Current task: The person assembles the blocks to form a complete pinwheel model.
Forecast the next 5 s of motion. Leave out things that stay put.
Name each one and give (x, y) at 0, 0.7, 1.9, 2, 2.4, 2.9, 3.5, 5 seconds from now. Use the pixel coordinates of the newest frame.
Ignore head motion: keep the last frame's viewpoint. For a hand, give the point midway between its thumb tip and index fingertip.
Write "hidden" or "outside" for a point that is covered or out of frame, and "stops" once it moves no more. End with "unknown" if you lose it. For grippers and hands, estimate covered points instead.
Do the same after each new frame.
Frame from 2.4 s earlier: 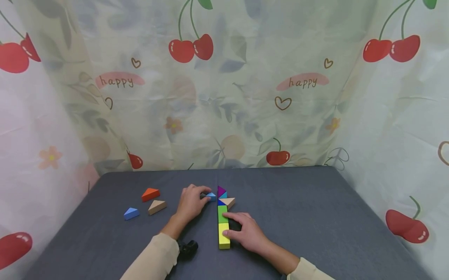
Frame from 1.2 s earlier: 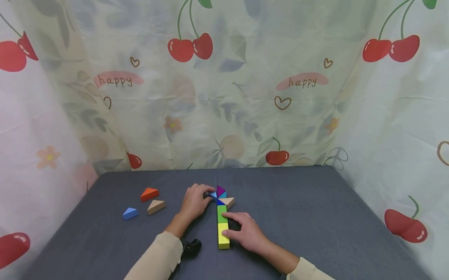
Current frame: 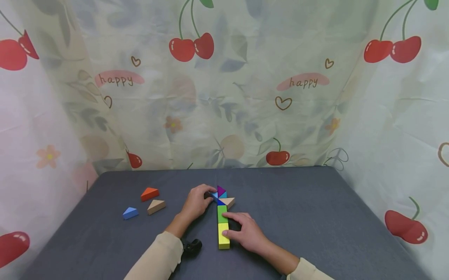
natural wood triangular block: (156, 206) (156, 206) hidden hidden hidden hidden (158, 205) (164, 199)
left hand: (215, 193) (212, 192) (190, 182) (187, 182) (177, 188) (168, 196) (161, 202) (168, 194)

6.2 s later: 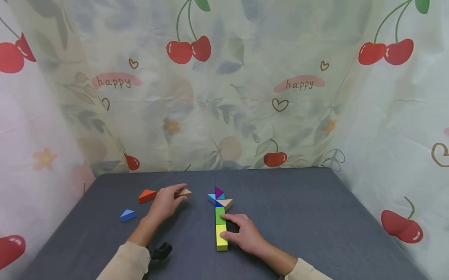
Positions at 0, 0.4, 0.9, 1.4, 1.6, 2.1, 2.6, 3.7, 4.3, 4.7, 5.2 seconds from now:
natural wood triangular block: (184, 194) (194, 195) (200, 199) (204, 200) stops
left hand: (189, 189) (197, 191) (203, 194) (207, 196) (208, 196) (210, 196) (211, 196) (210, 195) (192, 191) (180, 191) (165, 195)

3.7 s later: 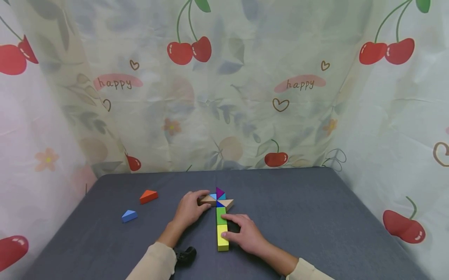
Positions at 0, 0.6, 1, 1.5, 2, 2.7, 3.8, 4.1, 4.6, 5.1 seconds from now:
blue triangular block: (129, 215) (129, 215) (129, 215) hidden hidden (129, 214) (137, 214) (143, 213) (156, 211) (171, 209)
left hand: (211, 196) (193, 191) (181, 191) (166, 195) (154, 201) (141, 212) (145, 212) (151, 211) (163, 210) (178, 208)

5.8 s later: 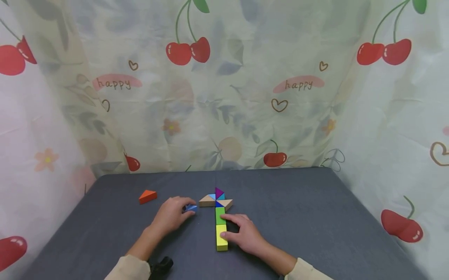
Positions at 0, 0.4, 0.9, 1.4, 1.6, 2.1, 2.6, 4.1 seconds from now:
blue triangular block: (192, 208) (201, 210) (206, 210) (207, 211) (207, 211) (207, 210) (210, 207) (211, 206)
left hand: (197, 207) (206, 208) (211, 207) (209, 207) (208, 208) (207, 208) (211, 207) (211, 205)

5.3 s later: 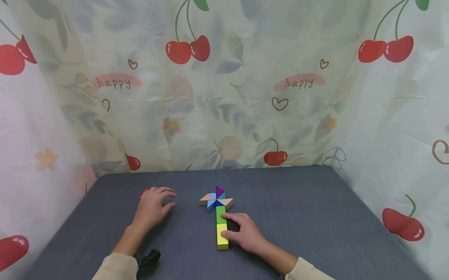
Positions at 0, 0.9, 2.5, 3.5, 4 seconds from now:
orange-red triangular block: (145, 194) (145, 194) (152, 194) (165, 184) (175, 182)
left hand: (177, 198) (163, 194) (155, 191) (168, 182) (178, 181)

